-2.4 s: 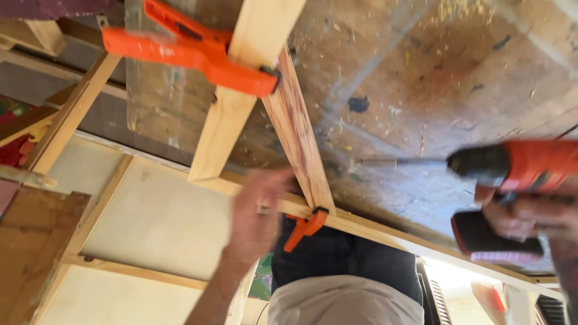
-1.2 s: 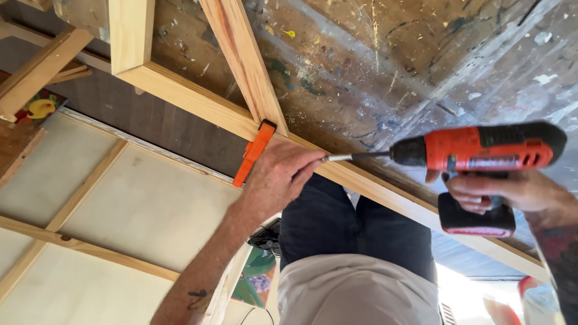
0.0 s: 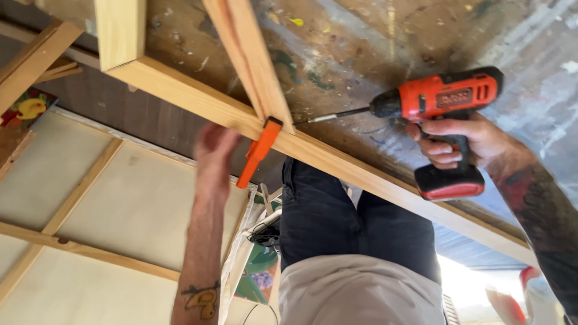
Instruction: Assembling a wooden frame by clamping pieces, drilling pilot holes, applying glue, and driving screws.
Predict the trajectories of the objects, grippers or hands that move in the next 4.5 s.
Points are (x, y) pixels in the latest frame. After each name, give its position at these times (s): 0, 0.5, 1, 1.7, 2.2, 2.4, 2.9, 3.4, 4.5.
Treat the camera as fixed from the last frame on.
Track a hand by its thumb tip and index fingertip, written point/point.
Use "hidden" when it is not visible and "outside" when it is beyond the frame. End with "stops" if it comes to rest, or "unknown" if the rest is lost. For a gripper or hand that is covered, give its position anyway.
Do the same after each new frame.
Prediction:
orange and black cordless drill: (444, 107) (440, 114) (437, 114) (428, 114) (424, 116) (426, 117) (425, 124) (427, 126) outside
left hand: (232, 130)/(222, 118) (261, 123)/(260, 119) (261, 122)/(260, 119) (261, 121)/(262, 119) (261, 120)/(263, 120) (261, 121)/(261, 119) (265, 128)/(254, 120) (264, 125)/(263, 124) outside
right hand: (428, 129)/(419, 139) (425, 135)/(421, 143) (419, 138)/(411, 144) (409, 139)/(403, 141) (405, 140)/(399, 148) (405, 142)/(406, 149) (406, 143)/(397, 149) (406, 150)/(403, 152) outside

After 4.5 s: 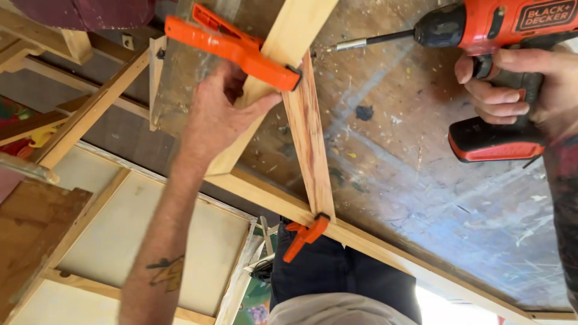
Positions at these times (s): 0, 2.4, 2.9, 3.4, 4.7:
orange and black cordless drill: (513, 41) hidden hidden (523, 161) (521, 252)
left hand: (278, 101)/(256, 74) (282, 95)/(280, 90) (280, 106)/(280, 92) (279, 107)/(263, 75) (344, 266)/(336, 258)

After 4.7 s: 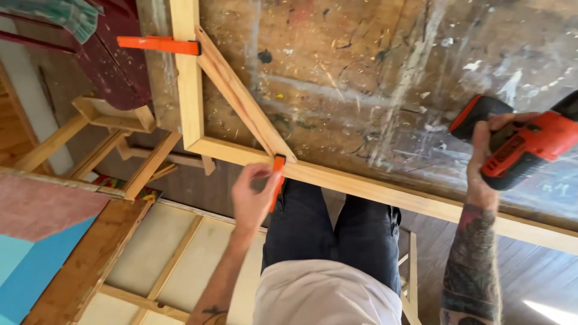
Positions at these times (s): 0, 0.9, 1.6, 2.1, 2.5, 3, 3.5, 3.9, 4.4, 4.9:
orange and black cordless drill: (524, 144) (481, 128) (481, 128) (481, 128) (481, 128) (481, 128) hidden hidden hidden hidden
orange spring clamp: (276, 181) (276, 181) (276, 233) outside hidden hidden hidden hidden hidden hidden
orange spring clamp with paint marks: (163, 44) (163, 44) (163, 44) (163, 44) (163, 44) (183, 55) outside outside outside (158, 0)
left hand: (283, 174)/(276, 169) (256, 155)/(279, 135) (253, 166)/(279, 136) (254, 153)/(278, 134) (159, 70)/(160, 24) (172, 70)/(174, 50) outside outside unknown
right hand: (483, 125)/(522, 113) (259, 198)/(286, 192) (264, 236)/(277, 231) (313, 13)/outside (173, 84)/(218, 52) (173, 75)/(218, 60) (179, 69)/(217, 50) (198, 65)/(215, 33) (174, 66)/(186, 14) (163, 86)/(178, 62)

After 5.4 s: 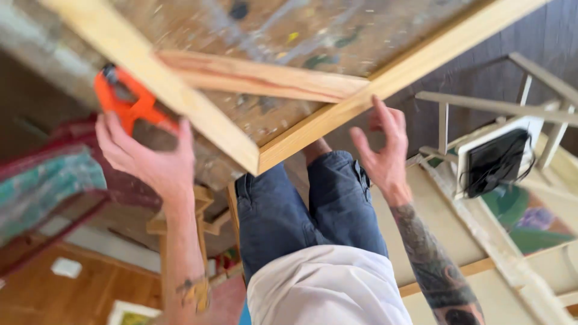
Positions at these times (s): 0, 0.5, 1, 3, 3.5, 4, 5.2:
left hand: (192, 119)/(132, 115) (347, 122)/(335, 68) (349, 114)/(336, 69) (346, 130)/(334, 84) (376, 101)/(342, 116) (357, 93)/(341, 117) (357, 103)/(356, 108)
right hand: (355, 130)/(374, 98) (354, 115)/(379, 80) (344, 129)/(351, 100) unknown

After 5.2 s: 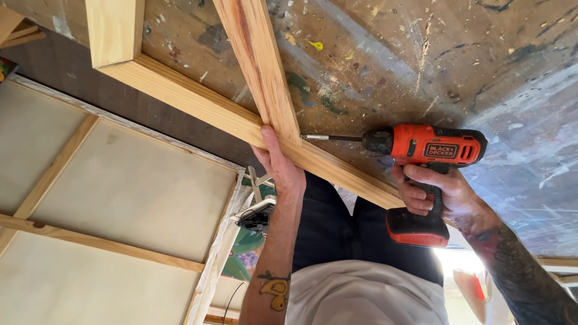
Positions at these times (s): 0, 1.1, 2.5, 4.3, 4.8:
orange and black cordless drill: (432, 158) (425, 153) (427, 155) (536, 178) (557, 134)
left hand: (265, 133)/(257, 125) (263, 142)/(263, 139) (263, 139)/(264, 133) (244, 151)/(223, 136) (306, 162)/(270, 126)
right hand: (409, 170)/(399, 179) (402, 174)/(391, 182) (398, 174)/(406, 183) (499, 193)/(489, 162) outside/(565, 137)

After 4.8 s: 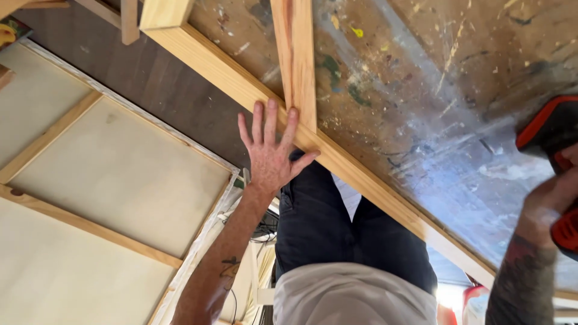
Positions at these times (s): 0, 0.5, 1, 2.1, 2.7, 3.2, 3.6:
orange and black cordless drill: (558, 158) outside outside outside stops
left hand: (321, 152)/(294, 111) (321, 182)/(315, 150) (335, 168)/(312, 127) (297, 203)/(309, 175) (87, 183)/(119, 172) outside outside
right hand: outside/(565, 161) outside/(577, 154) outside (302, 287)/(301, 197) outside (236, 138)/(248, 130) (218, 140)/(186, 156)

